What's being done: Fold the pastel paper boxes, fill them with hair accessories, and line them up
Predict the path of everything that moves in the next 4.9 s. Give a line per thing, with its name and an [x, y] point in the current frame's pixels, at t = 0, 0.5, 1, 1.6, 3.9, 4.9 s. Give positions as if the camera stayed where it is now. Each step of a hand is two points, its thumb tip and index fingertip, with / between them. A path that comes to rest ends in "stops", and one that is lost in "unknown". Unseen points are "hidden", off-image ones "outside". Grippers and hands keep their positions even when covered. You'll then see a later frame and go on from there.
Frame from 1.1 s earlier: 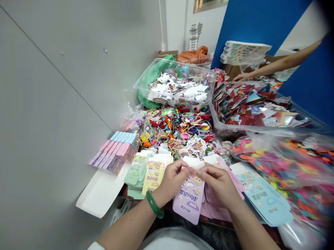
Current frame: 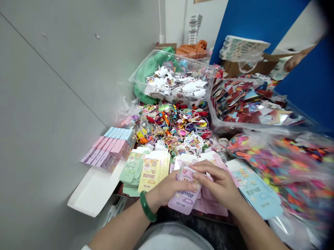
purple paper box: [186, 190] [193, 179] [176, 162] [186, 164] [191, 175] [183, 169]
left hand: [200, 185]/[197, 181] [186, 182]/[192, 174] [175, 162]/[173, 150] [188, 164]/[185, 148] [188, 176]/[187, 162] [182, 164]/[177, 155]
right hand: [195, 174]/[190, 167] [194, 152]/[192, 158] [200, 140]/[198, 140] [196, 147]/[198, 153] unknown

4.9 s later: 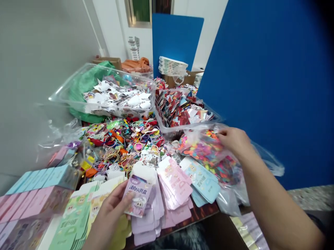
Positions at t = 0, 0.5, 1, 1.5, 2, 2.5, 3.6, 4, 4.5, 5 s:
purple paper box: [138, 194] [142, 196] [148, 191] [144, 194] [144, 198] [144, 204] [137, 192] [137, 191] [144, 188] [141, 188]
red hair accessory: hidden hidden hidden hidden hidden [157, 145] [139, 174] [141, 177] hidden hidden
left hand: [133, 191]/[132, 179] [139, 191]/[137, 180] [145, 189]/[146, 176] [142, 191]/[144, 177] [141, 196]/[145, 182] [145, 201]/[146, 188] [137, 190]/[138, 179] [143, 190]/[142, 181] [144, 193]/[144, 182] [132, 188]/[141, 177]
right hand: [215, 137]/[216, 141] [214, 134]/[215, 135] [202, 132]/[207, 134] [147, 177]/[145, 178] [153, 178]/[148, 176] [159, 148]/[158, 149] [142, 170]/[141, 170] [142, 186]/[140, 184] [153, 180]/[156, 177] [145, 182]/[150, 178]

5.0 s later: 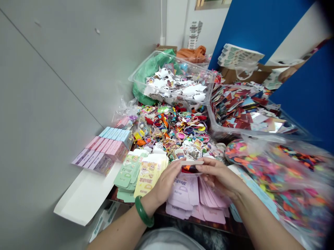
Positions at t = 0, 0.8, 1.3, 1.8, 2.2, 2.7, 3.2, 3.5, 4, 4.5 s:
purple paper box: [190, 170] [191, 171] [190, 171] [102, 166] [104, 165] stops
purple paper box: hidden hidden [176, 192] [176, 192] [176, 192] [185, 183] [192, 184] [198, 200] [197, 194] [194, 198]
left hand: [181, 167]/[188, 161] [191, 170]/[192, 169] [186, 176]/[190, 169] [102, 169]/[101, 161] [102, 170]/[105, 167] [184, 186]/[178, 166] [186, 176]/[184, 157] [196, 194]/[201, 178] [201, 195]/[207, 188] [198, 177]/[183, 156]
right hand: [195, 166]/[196, 166] [198, 170]/[196, 170] [207, 177]/[198, 168] unknown

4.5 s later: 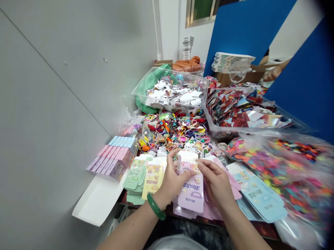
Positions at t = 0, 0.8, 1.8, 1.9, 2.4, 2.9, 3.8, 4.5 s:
purple paper box: [191, 186] [187, 189] [199, 183] [191, 173] [183, 163] [175, 157] [186, 169] [183, 172]
glossy dark purple card: hidden hidden hidden hidden hidden [222, 111] [206, 133] [190, 164]
left hand: [197, 171]/[183, 155] [198, 187]/[201, 183] [193, 186]/[195, 171] [190, 181]/[191, 172] [186, 171]/[182, 160] [177, 165]/[174, 158] [188, 170]/[186, 158] [187, 176]/[186, 162]
right hand: [198, 165]/[196, 160] [196, 170]/[193, 167] [193, 160]/[192, 166] [202, 144]/[202, 149] [218, 116]/[222, 117] [224, 108]/[224, 108] [223, 124]/[227, 125] [203, 145]/[203, 147]

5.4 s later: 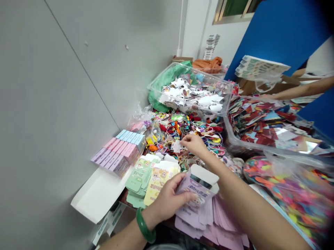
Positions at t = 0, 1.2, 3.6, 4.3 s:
purple paper box: [197, 192] [203, 184] [200, 191] [205, 199]
small teal hair clip: hidden hidden outside [210, 181]
left hand: [198, 196]/[195, 178] [204, 186]/[200, 173] [202, 186]/[197, 176] [208, 197]/[205, 181]
right hand: [182, 142]/[182, 146] [222, 176]/[219, 168] outside [217, 188]/[215, 193]

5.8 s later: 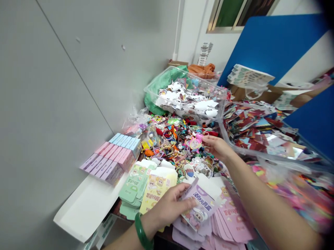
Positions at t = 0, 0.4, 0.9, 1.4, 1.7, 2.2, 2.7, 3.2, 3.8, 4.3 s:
purple paper box: [198, 206] [200, 208] [205, 206] [205, 209] [205, 212] [211, 217] [211, 215] [208, 212] [195, 191] [208, 206]
pink wrapped hair accessory: [196, 142] [189, 145] [190, 144] [191, 144] [194, 144] [207, 153] [207, 175] stops
left hand: [199, 201]/[199, 190] [202, 205]/[200, 193] [204, 210]/[202, 195] [204, 210]/[203, 195] [208, 212]/[206, 198] [213, 219]/[211, 201] [213, 217]/[212, 201] [210, 211]/[207, 198] [195, 188]/[193, 177] [210, 208]/[205, 195]
right hand: [198, 138]/[199, 142] [192, 151]/[191, 140] [187, 151]/[184, 150] [188, 135]/[196, 141] [193, 139]/[193, 139] [203, 148]/[200, 145] [191, 152]/[190, 149] [191, 150]/[194, 150] [209, 158]/[208, 158] [212, 154]/[209, 155]

